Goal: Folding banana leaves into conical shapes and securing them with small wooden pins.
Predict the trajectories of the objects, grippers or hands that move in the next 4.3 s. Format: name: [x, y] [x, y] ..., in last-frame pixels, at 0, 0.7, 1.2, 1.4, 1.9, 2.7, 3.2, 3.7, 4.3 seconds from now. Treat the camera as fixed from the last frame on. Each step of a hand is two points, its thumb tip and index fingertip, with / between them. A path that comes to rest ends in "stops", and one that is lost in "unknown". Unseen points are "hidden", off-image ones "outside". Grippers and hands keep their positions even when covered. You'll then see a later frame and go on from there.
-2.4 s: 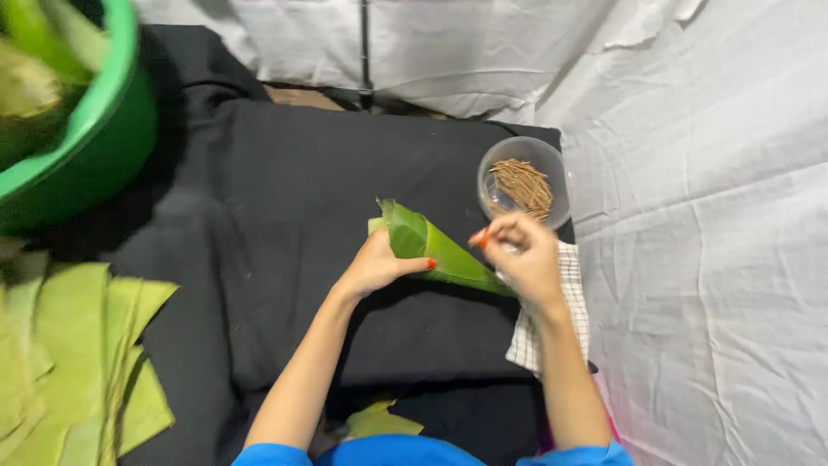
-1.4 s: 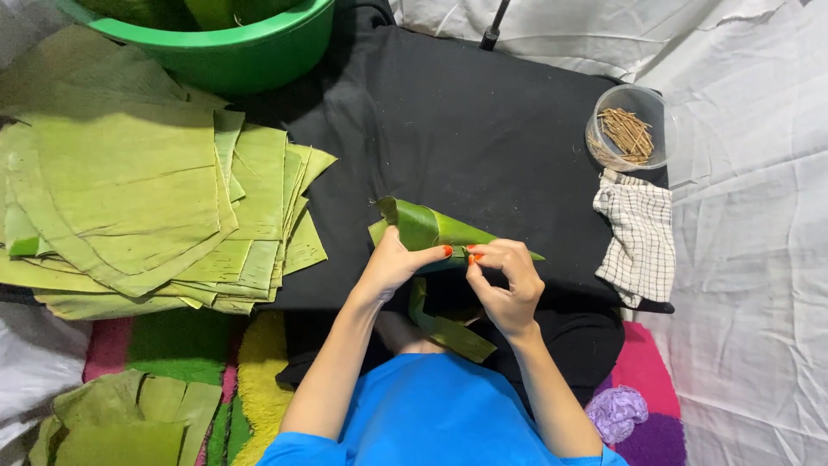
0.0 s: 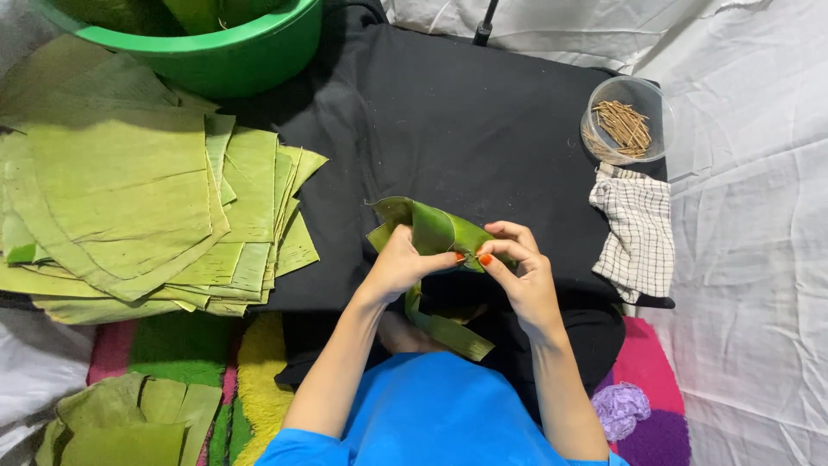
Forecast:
rolled banana leaf cone: [446, 236] [447, 235] [456, 235] [455, 228] [454, 218] [466, 215] [476, 218] [480, 214] [473, 215]
small wooden pin: [471, 256] [468, 254] [465, 250] [472, 251] hidden hidden hidden [491, 208] [481, 228]
left hand: [466, 259]/[461, 233] [451, 256]/[451, 235] [436, 234]/[433, 230] [440, 230]/[435, 220] [435, 227]/[426, 214] [430, 228]/[424, 213] [436, 229]/[430, 209] [440, 231]/[438, 215] [439, 223]/[438, 214]
right hand: [477, 257]/[476, 254] [485, 263]/[490, 232] [509, 258]/[508, 238] [511, 254]/[511, 234] [520, 247]/[523, 230] [535, 245]/[542, 234] [537, 247]/[545, 249] [537, 247]/[555, 232] [533, 246]/[545, 247]

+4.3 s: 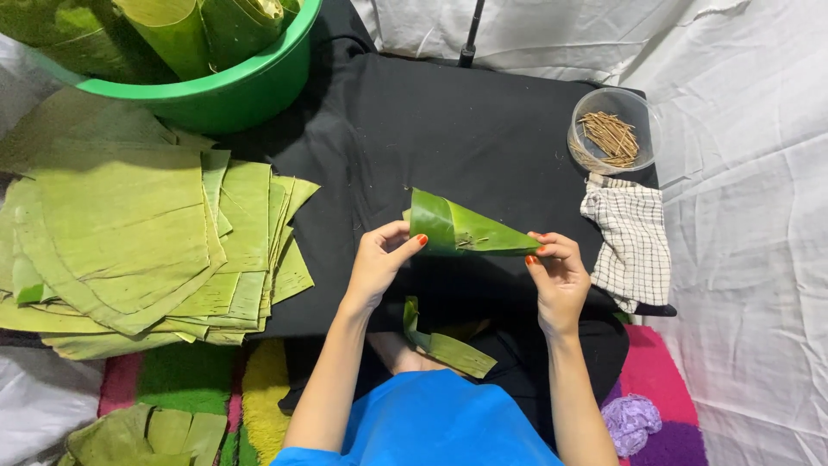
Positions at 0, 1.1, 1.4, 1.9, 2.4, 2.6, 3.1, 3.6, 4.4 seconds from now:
rolled banana leaf cone: [463, 228] [450, 227] [451, 226] [449, 224] [449, 230] [448, 234] [453, 244] [452, 225] [305, 11]
left hand: [430, 238]/[429, 229] [426, 245]/[423, 228] [427, 241]/[424, 231] [422, 241]/[418, 229] [424, 239]/[419, 225] [417, 234]/[412, 221] [426, 245]/[419, 226] [407, 246]/[370, 180] [193, 6]/outside
right hand: [525, 254]/[537, 255] [508, 259]/[509, 238] [510, 259]/[515, 242] [516, 256]/[521, 242] [510, 261]/[512, 247] [509, 263]/[513, 253] [486, 281]/[493, 246] [463, 264]/[479, 210] [273, 55]/outside

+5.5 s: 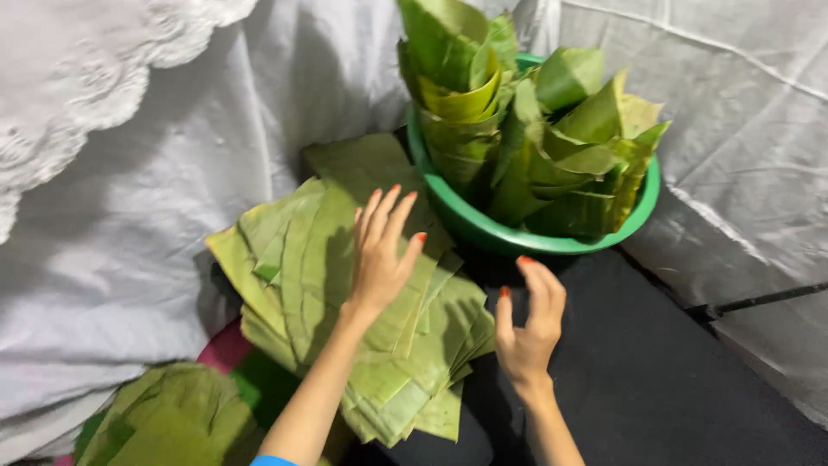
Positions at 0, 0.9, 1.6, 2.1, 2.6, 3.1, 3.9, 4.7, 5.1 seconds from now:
fan-shaped banana leaf sheet: [441, 297] [441, 297] [441, 297] [433, 313] [408, 302] [432, 318] [469, 350] [454, 366] [414, 366]
left hand: [425, 234]/[414, 194] [345, 307]/[328, 275] [395, 373]/[382, 314] [375, 347]/[390, 321] [357, 309]/[364, 300] [355, 315]/[365, 302] [412, 358]/[406, 326] [394, 338]/[388, 314] [341, 335]/[328, 323]
right hand: [504, 287]/[522, 260] [429, 353]/[425, 334] [434, 317]/[439, 301] [440, 303]/[442, 296] [430, 300]/[433, 303] [471, 343]/[475, 334] [524, 392]/[528, 378] [523, 416]/[534, 384] [487, 382]/[494, 371]

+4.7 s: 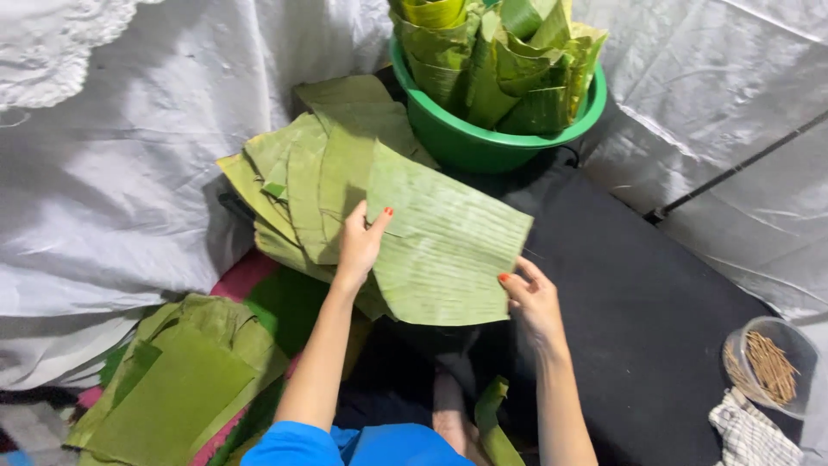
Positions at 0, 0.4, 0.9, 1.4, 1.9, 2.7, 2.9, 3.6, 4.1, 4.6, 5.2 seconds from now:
fan-shaped banana leaf sheet: [442, 241] [407, 254] [408, 253] [463, 263] [613, 360] [609, 365] [609, 365] [609, 365] [609, 365] [609, 365] [591, 365]
white checkered cloth: [753, 435] [753, 435] [753, 435] [753, 435] [753, 435] outside [725, 346] [708, 332] [741, 359] outside outside
left hand: [393, 211]/[385, 199] [345, 226]/[332, 222] [345, 232]/[335, 220] [400, 233]/[402, 225] [556, 326]/[562, 318] [562, 339]/[574, 300] [560, 337]/[569, 295] [551, 331]/[560, 284] [561, 334]/[566, 284] [563, 324]/[561, 277] [554, 303]/[550, 251]
right hand: [502, 279]/[509, 257] [471, 263]/[476, 258] [462, 264]/[462, 262] [515, 280]/[517, 275] [678, 405]/[680, 397] [684, 385]/[707, 382] [584, 322]/[603, 306] [566, 310]/[583, 290] [580, 324]/[596, 305] [738, 432]/[752, 415] [652, 395]/[669, 390]

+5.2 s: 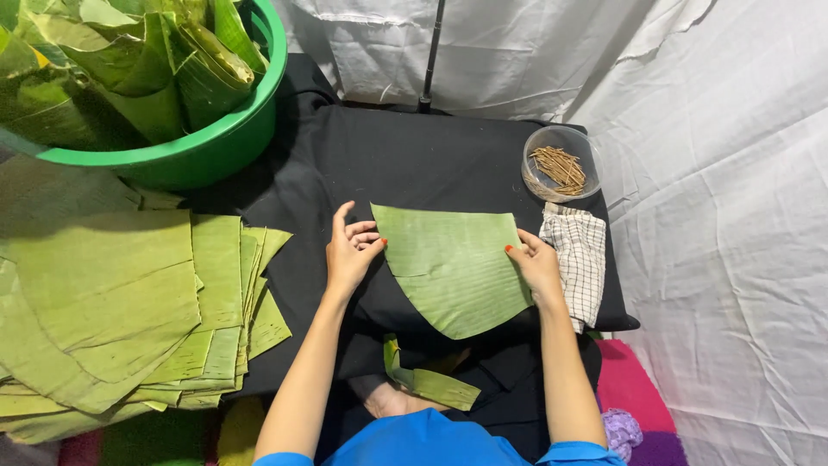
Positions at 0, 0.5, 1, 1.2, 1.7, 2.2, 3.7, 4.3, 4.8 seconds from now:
fan-shaped banana leaf sheet: [453, 264] [449, 230] [450, 251] stops
white checkered cloth: [576, 263] [576, 263] [576, 263] [572, 269] [441, 252] [463, 235] [454, 248] [574, 254] [578, 248]
left hand: [384, 244]/[349, 202] [372, 228]/[374, 220] [357, 275]/[389, 270] [385, 264]/[396, 243] [393, 271]/[393, 240] [394, 273]/[394, 240] [396, 270]/[394, 239] [398, 271]/[396, 235] [393, 296]/[398, 244]
right hand: [508, 249]/[518, 234] [530, 222]/[533, 212] [541, 256]/[518, 236] [546, 251]/[567, 230] [438, 242]/[450, 227] [448, 231]/[456, 205] [433, 235]/[440, 209] [571, 234]/[565, 213] [524, 239]/[507, 214]

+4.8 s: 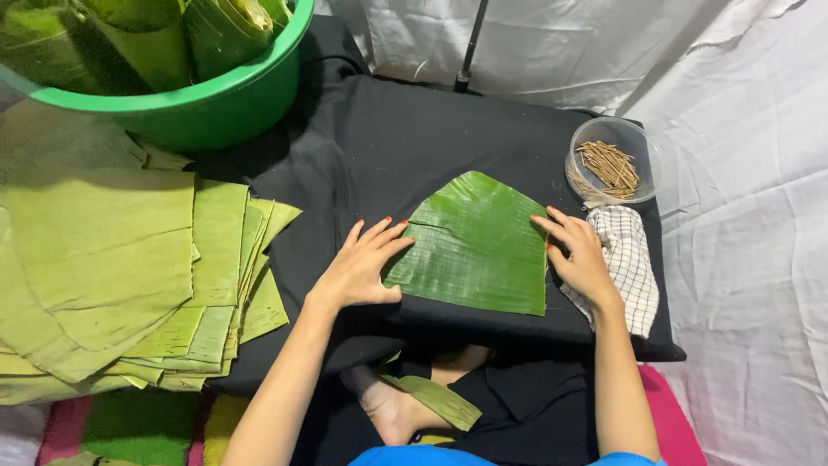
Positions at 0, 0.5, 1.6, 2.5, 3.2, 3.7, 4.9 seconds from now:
fan-shaped banana leaf sheet: [474, 246] [469, 245] [470, 211] [464, 235] [466, 241] [480, 241] [438, 235]
left hand: [398, 295]/[409, 239] [406, 301]/[415, 242] [371, 235]/[389, 222] [358, 231]/[384, 216] [374, 243]/[391, 231] [404, 246]/[411, 239] [411, 215]/[416, 219]
right hand: [550, 249]/[534, 218] [538, 233]/[538, 208] [538, 240]/[536, 228] [547, 217]/[549, 206] [542, 224]/[542, 211] [534, 229]/[544, 204] [441, 266]/[428, 244]

